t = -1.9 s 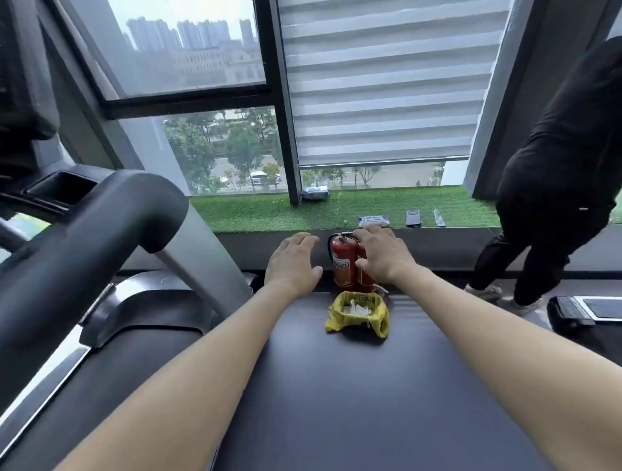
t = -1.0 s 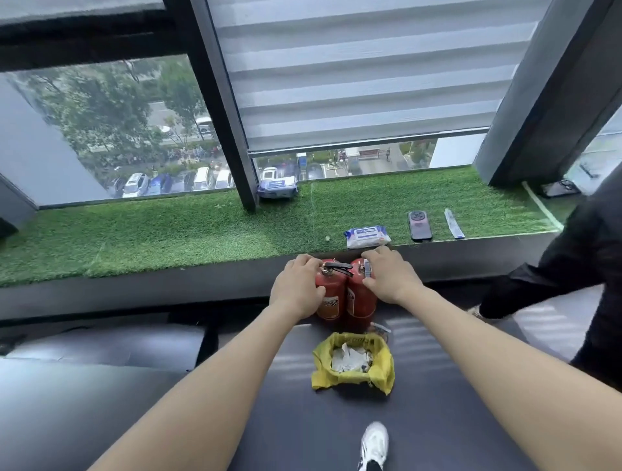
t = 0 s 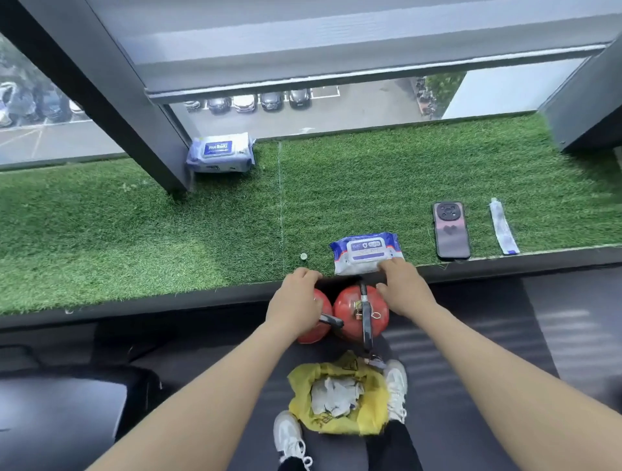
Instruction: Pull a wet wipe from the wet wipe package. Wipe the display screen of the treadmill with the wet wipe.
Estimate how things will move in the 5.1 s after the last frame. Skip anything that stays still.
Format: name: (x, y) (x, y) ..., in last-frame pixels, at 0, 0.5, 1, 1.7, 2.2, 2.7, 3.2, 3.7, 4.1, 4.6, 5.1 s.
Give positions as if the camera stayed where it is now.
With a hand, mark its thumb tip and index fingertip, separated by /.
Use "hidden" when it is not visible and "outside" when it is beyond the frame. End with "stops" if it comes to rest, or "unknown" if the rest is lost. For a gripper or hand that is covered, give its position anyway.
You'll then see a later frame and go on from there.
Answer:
white wet wipe: hidden hidden hidden hidden (366, 248) (379, 238) (401, 260) (406, 268) (402, 269) (379, 280) outside
left hand: (319, 292)/(320, 271) (352, 268)/(346, 253) (352, 264)/(347, 255) (355, 265)/(348, 257) (368, 260)/(358, 246) (368, 260)/(358, 245) (368, 258)/(354, 244) (369, 248)/(365, 231) (364, 271)/(370, 252) (359, 275)/(353, 270) outside
right hand: (380, 282)/(380, 266) (372, 259)/(366, 239) (362, 256)/(365, 247) (370, 238)/(372, 235) (368, 244)/(370, 243) (388, 225)/(386, 225) (407, 224)/(405, 225) (414, 241)/(416, 237) (409, 246)/(411, 245) (384, 253)/(383, 255) outside

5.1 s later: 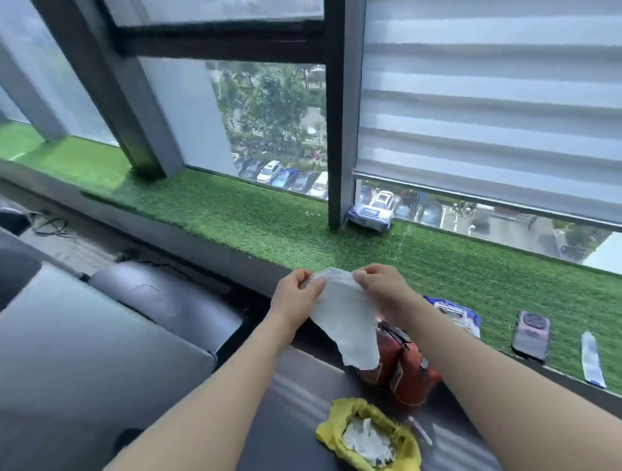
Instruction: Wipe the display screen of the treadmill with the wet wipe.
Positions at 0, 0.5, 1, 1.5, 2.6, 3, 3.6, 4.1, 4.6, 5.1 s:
white wet wipe: (346, 314) outside hidden hidden hidden hidden hidden hidden hidden hidden
left hand: (325, 279)/(322, 285) outside/(100, 463) unknown
right hand: (352, 276)/(354, 281) outside unknown

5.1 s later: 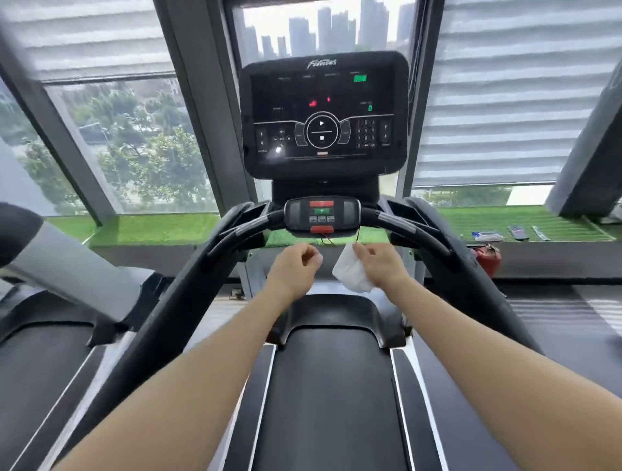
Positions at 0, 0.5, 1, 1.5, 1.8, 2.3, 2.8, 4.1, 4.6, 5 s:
white wet wipe: (352, 269) (342, 170) (358, 106) (345, 66) (334, 62) (340, 46) (318, 59) (315, 63) (299, 61) (286, 64)
left hand: (318, 255)/(318, 257) (316, 155)/(317, 158) (318, 99)/(318, 99) (287, 73)/(287, 71) (264, 69)/(264, 64) (262, 61)/(262, 52) (262, 61)/(264, 60) (260, 62)/(264, 59) (259, 64)/(263, 58) (243, 72)/(242, 62)
right hand: (355, 243)/(368, 263) (350, 155)/(354, 164) (361, 95)/(363, 106) (349, 50)/(347, 60) (338, 46)/(338, 59) (343, 45)/(341, 42) (325, 66)/(319, 64) (328, 76)/(319, 64) (314, 84)/(306, 71) (300, 88)/(291, 71)

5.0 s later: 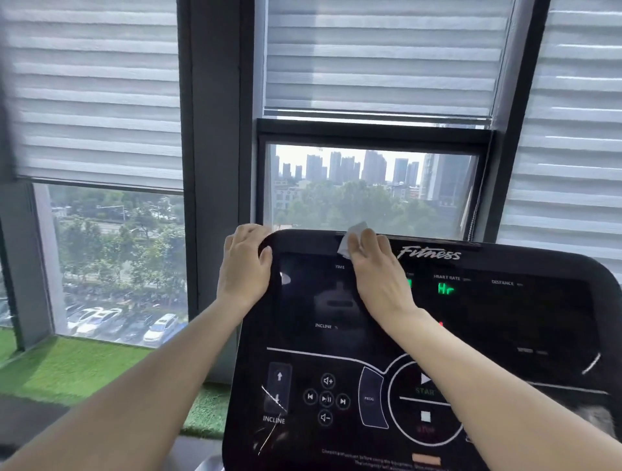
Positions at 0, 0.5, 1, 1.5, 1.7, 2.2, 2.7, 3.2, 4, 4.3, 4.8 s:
white wet wipe: (352, 239) (367, 238) (284, 240) (284, 229) (258, 250) (265, 242) (272, 237) (280, 244) (279, 267) (336, 246) (318, 259)
left hand: (265, 243)/(269, 225) (258, 255)/(262, 234) (258, 255)/(262, 235) (259, 255)/(262, 237) (251, 275)/(252, 261) (252, 304)/(251, 278) (253, 306)/(250, 279) (252, 305)/(250, 284) (253, 306)/(248, 288) (253, 304)/(248, 291) (307, 248)/(310, 239)
right hand: (373, 284)/(359, 252) (393, 270)/(376, 236) (305, 255)/(289, 225) (299, 253)/(285, 220) (275, 262)/(259, 236) (281, 249)/(267, 228) (292, 251)/(273, 222) (300, 266)/(283, 232) (303, 298)/(291, 274) (353, 272)/(341, 232) (319, 288)/(302, 249)

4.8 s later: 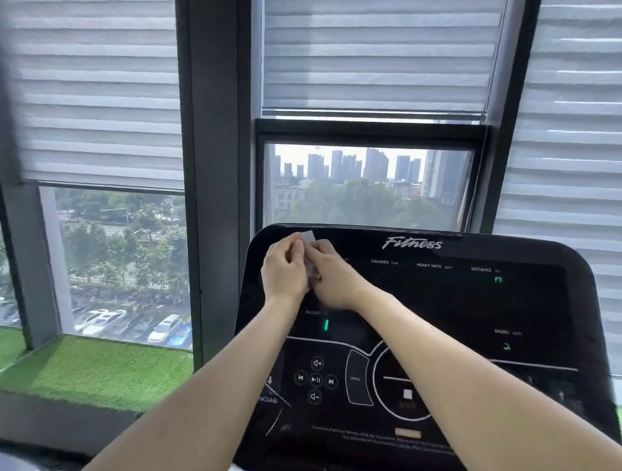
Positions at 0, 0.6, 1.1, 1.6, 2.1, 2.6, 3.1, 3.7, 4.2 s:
white wet wipe: (308, 251) (317, 240) (306, 239) (314, 239) (335, 241) (383, 246) (424, 247) (476, 254) (501, 258)
left hand: (297, 240)/(301, 232) (330, 263)/(333, 220) (310, 269)/(318, 214) (315, 265)/(325, 212) (331, 266)/(349, 215) (372, 270)/(399, 226) (418, 274)/(448, 229) (462, 273)/(494, 234) (495, 285)/(523, 240)
right hand: (309, 277)/(294, 241) (448, 280)/(430, 242) (451, 277)/(432, 244) (450, 277)/(431, 244) (453, 276)/(432, 242) (456, 274)/(430, 242) (505, 279)/(491, 236) (547, 285)/(533, 240) (554, 294)/(535, 241)

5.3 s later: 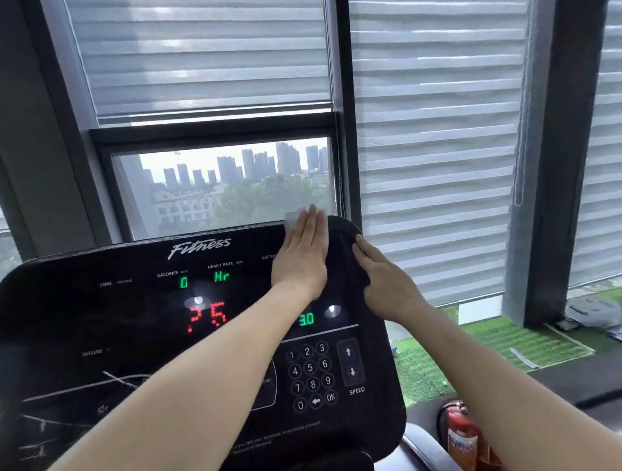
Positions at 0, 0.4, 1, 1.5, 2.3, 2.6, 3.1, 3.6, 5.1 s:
white wet wipe: (305, 228) (304, 220) (325, 241) (328, 244) (322, 266) (284, 246) (285, 247) (256, 248) (206, 271)
left hand: (310, 246)/(315, 203) (314, 233)/(315, 197) (332, 254)/(336, 215) (339, 261)/(341, 224) (337, 284)/(332, 246) (304, 261)/(294, 225) (298, 262)/(296, 226) (272, 261)/(265, 225) (224, 286)/(211, 250)
right hand: (374, 286)/(352, 237) (381, 294)/(362, 251) (391, 319)/(371, 269) (390, 322)/(371, 272) (370, 312)/(360, 261) (372, 315)/(361, 261) (373, 314)/(361, 260) (370, 314)/(361, 262) (250, 311)/(235, 261)

